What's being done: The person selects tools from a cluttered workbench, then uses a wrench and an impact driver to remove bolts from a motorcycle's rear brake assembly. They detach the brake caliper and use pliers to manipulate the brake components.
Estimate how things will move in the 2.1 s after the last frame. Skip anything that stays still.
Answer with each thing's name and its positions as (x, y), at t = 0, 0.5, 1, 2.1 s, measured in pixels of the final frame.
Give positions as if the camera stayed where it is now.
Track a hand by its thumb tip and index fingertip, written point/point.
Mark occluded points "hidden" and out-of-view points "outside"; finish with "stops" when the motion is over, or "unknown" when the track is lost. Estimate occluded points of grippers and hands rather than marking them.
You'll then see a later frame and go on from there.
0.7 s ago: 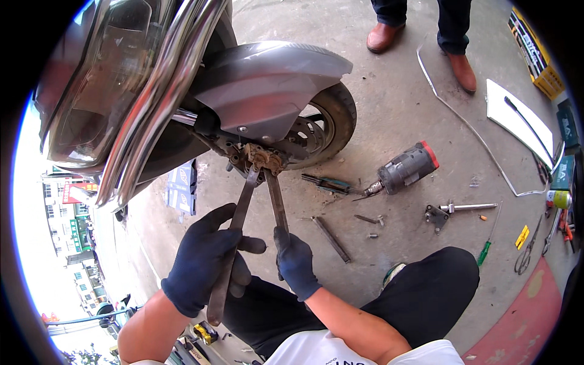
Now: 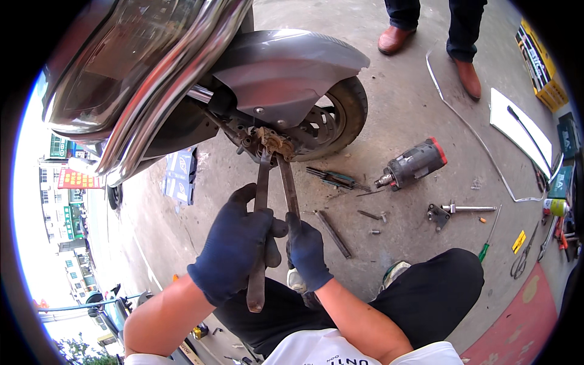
flat steel tire lever: (260, 230) (238, 224) (232, 207) (318, 242)
dark steel pry bar: (294, 217) (292, 218) (288, 222) (324, 221)
rusty brake caliper: (272, 143) (273, 146) (265, 150) (253, 149)
left hand: (267, 215)/(261, 194) (243, 216)/(246, 201) (233, 212)/(232, 228) (319, 227)/(328, 229)
right hand: (290, 215)/(287, 239) (294, 213)/(293, 238) (293, 220)/(282, 243) (322, 238)/(328, 247)

